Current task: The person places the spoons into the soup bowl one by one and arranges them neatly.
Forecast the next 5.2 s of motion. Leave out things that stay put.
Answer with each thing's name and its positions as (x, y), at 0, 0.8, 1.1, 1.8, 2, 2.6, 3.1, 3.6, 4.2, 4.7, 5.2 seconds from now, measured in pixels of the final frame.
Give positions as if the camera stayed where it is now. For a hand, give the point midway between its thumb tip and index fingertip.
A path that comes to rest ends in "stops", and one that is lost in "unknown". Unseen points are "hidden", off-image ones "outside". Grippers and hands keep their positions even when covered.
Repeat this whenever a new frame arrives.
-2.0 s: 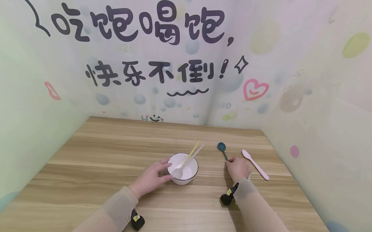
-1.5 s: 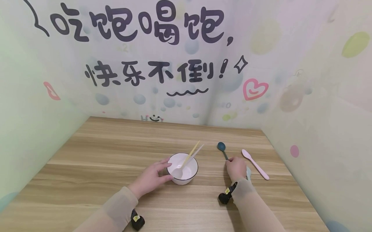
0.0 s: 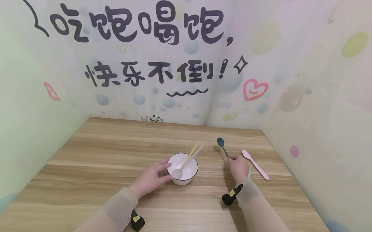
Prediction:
dark teal spoon: (226, 153) (222, 145) (218, 146) (209, 151) (206, 154) (199, 162) (196, 165) (194, 166) (192, 166) stops
right hand: (228, 159) (225, 152) (221, 152) (215, 156) (212, 158) (207, 163) (204, 165) (202, 166) (199, 165) (196, 164) (195, 163)

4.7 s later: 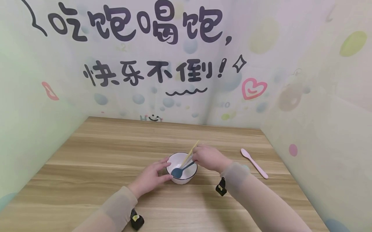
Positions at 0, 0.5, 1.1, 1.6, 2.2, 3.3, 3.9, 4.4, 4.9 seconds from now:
light blue spoon: hidden (247, 172) (247, 172) (247, 172) (247, 172) (247, 172) (247, 172) (247, 172) (251, 183)
right hand: (195, 163) (194, 162) (194, 161) (194, 161) (195, 159) (215, 156) (231, 161) (244, 167) (249, 176)

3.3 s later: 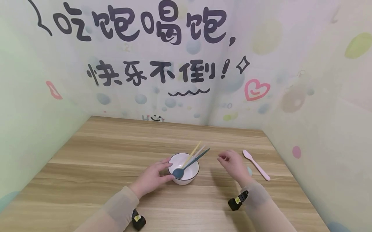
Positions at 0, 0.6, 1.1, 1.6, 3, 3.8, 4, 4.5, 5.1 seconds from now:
light blue spoon: (250, 173) (250, 173) (250, 173) (255, 186) (236, 174) (237, 173) (239, 171) stops
right hand: (217, 157) (233, 163) (246, 169) (251, 178) (231, 171) (234, 172) (236, 171) stops

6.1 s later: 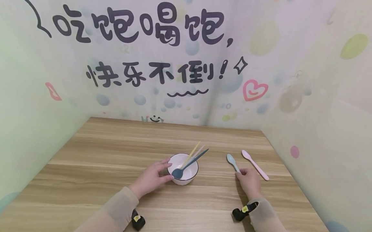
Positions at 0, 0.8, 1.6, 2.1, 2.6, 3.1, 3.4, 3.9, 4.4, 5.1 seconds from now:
light blue spoon: (238, 170) (238, 168) (236, 162) (234, 158) (231, 156) (227, 157) (224, 158) (219, 160) (214, 162) (207, 165)
right hand: (236, 173) (236, 169) (234, 164) (233, 161) (230, 159) (225, 160) (223, 161) (219, 163) (215, 166) (209, 167)

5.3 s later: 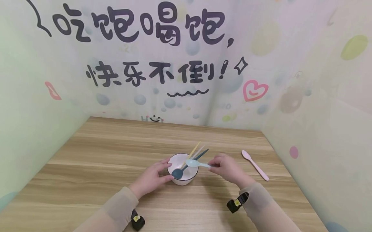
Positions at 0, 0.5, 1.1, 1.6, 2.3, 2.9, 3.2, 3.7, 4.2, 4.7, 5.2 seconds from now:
light blue spoon: (206, 166) (202, 166) (198, 167) (196, 167) (195, 167) (193, 167) stops
right hand: (207, 168) (204, 168) (200, 168) (198, 169) (197, 167) (196, 168) (194, 168) (194, 165) (200, 161) (213, 156) (232, 153)

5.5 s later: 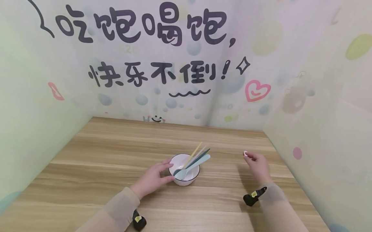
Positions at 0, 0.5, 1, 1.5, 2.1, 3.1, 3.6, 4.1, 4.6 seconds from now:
pink spoon: (246, 153) (246, 153) (258, 165) (261, 165) (261, 166) (260, 166) (259, 165) (254, 161) (249, 157)
right hand: (244, 154) (254, 157) (258, 164) (257, 167) (256, 168) (255, 168) (254, 167) (250, 163) (245, 160)

